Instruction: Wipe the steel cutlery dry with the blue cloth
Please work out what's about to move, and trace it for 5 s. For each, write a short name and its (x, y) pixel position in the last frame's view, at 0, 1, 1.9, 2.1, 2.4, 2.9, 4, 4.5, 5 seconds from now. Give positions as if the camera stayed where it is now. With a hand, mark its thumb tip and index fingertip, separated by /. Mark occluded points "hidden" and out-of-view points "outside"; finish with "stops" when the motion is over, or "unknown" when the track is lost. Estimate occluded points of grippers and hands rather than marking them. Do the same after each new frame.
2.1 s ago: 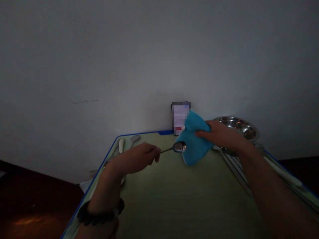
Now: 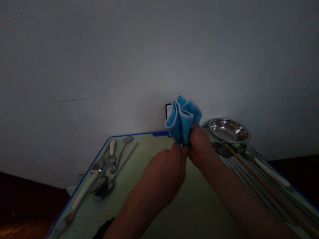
small steel spoon: hidden hidden (152, 151) (152, 156) (153, 151) (155, 145) (167, 150) (159, 154) (149, 150)
blue cloth: (182, 120) (179, 154) (179, 143) (182, 160) (179, 151) (175, 134) (180, 129) (173, 130) (168, 149)
left hand: (186, 151)/(184, 159) (158, 152)/(152, 169) (166, 148)/(161, 164) (166, 155)/(163, 171) (165, 151)/(160, 166) (165, 144)/(162, 157) (159, 163)/(156, 178) (158, 168)/(156, 183) (151, 152)/(151, 162)
right hand: (186, 116)/(178, 117) (176, 147)/(168, 142) (179, 140)/(172, 136) (182, 159)/(169, 146) (175, 151)/(169, 143) (176, 127)/(170, 129) (180, 126)/(176, 125) (177, 121)/(170, 122) (169, 146)/(168, 146)

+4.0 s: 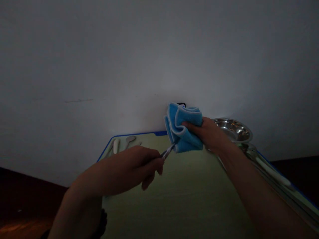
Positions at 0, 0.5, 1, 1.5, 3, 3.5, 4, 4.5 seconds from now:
small steel spoon: (171, 148) (164, 151) (154, 148) hidden hidden (149, 142) stops
blue cloth: (183, 127) (177, 129) (172, 147) hidden (178, 178) (181, 187) (182, 182) (181, 182)
left hand: (164, 160)/(161, 175) (163, 165)/(161, 179) (156, 149)/(155, 160) (163, 155)/(162, 164) unknown
right hand: (184, 125)/(180, 124) (180, 120)/(173, 121) (173, 145)/(171, 145) unknown

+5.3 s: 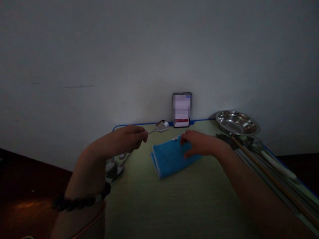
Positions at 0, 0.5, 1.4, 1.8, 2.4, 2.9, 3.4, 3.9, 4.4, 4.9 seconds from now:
small steel spoon: (153, 131) (153, 132) (153, 131) (152, 131) (152, 133) (154, 135) (157, 137) (165, 137) (164, 137) (167, 129)
blue cloth: (175, 155) (174, 154) (179, 150) (178, 149) (180, 151) (182, 153) (182, 146) (181, 134) (180, 140) (175, 130)
left hand: (149, 135)/(148, 142) (149, 135)/(147, 143) (150, 134)/(146, 143) (150, 135)/(147, 143) (150, 136)/(146, 145) (153, 137)/(148, 146) (155, 139)/(149, 149) (160, 139)/(154, 150) (165, 136)/(159, 148) (167, 131)/(160, 143)
right hand: (187, 157)/(182, 144) (183, 157)/(182, 156) (179, 162)/(177, 159) (180, 152)/(178, 152) (176, 164)/(171, 159) (195, 145)/(198, 138) unknown

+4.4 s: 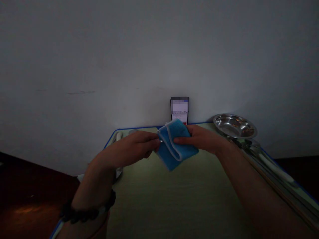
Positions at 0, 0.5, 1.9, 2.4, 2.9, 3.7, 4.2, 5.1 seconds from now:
small steel spoon: (161, 141) (164, 134) (178, 184) (177, 192) (180, 181) (183, 179) (179, 175) (180, 171)
blue cloth: (177, 144) (173, 135) (181, 160) (185, 169) (187, 164) (189, 161) (188, 163) (193, 157)
left hand: (162, 141)/(157, 153) (165, 136)/(158, 148) (184, 199)/(179, 208) (180, 209)/(180, 211) (179, 187)/(179, 203) (179, 188)/(184, 199) (175, 181)/(177, 191) (172, 182)/(171, 175)
right hand: (176, 141)/(171, 136) (177, 120)/(174, 130) (190, 152)/(184, 155) (193, 161)/(187, 165) (192, 162)/(190, 160) (196, 155)/(194, 164) (192, 164)/(190, 156) (201, 150)/(195, 150)

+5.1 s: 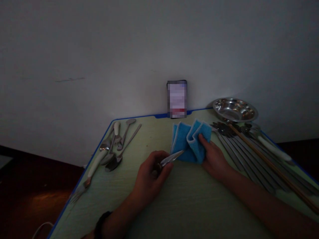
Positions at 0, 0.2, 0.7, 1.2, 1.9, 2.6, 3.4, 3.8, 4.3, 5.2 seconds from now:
small steel spoon: (177, 155) (177, 154) (180, 155) (184, 158) (181, 158) (178, 159) (179, 162) (177, 159) (177, 149) (177, 161)
blue cloth: (190, 141) (191, 141) (192, 140) (193, 139) (190, 141) (187, 144) (187, 148) (189, 147) (191, 143) (188, 146)
left hand: (169, 165)/(168, 158) (167, 163)/(167, 157) (172, 168)/(171, 161) (177, 174)/(177, 165) (174, 169)/(170, 184) (174, 167)/(170, 181) (175, 171)/(170, 186) (168, 164)/(163, 180) (163, 159)/(158, 176) (171, 172)/(164, 186)
right hand: (198, 134)/(193, 135) (199, 134)/(194, 134) (200, 133)/(195, 134) (200, 133)/(195, 134) (198, 135)/(193, 136) (193, 141)/(188, 140) (194, 139)/(190, 148) (202, 136)/(189, 141) (209, 130)/(194, 131) (192, 143)/(186, 141)

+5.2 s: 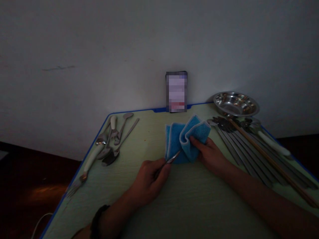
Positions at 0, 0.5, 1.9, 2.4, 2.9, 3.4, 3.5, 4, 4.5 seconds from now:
small steel spoon: (175, 156) (176, 155) (178, 155) (179, 156) (183, 158) (183, 157) (181, 159) (181, 159) (174, 146)
left hand: (169, 167)/(162, 180) (170, 167)/(163, 180) (162, 172)/(159, 183) (166, 172)/(160, 183) (175, 176)/(171, 185) (178, 176)/(176, 181) (178, 175)/(175, 180) (174, 178)/(169, 185) (159, 156)/(160, 155)
right hand: (191, 138)/(185, 135) (194, 136)/(186, 136) (195, 131)/(190, 130) (195, 131)/(189, 130) (194, 133)/(189, 133) (193, 134)/(187, 136) (190, 138)/(184, 141) (195, 131)/(190, 131) (193, 134)/(190, 132)

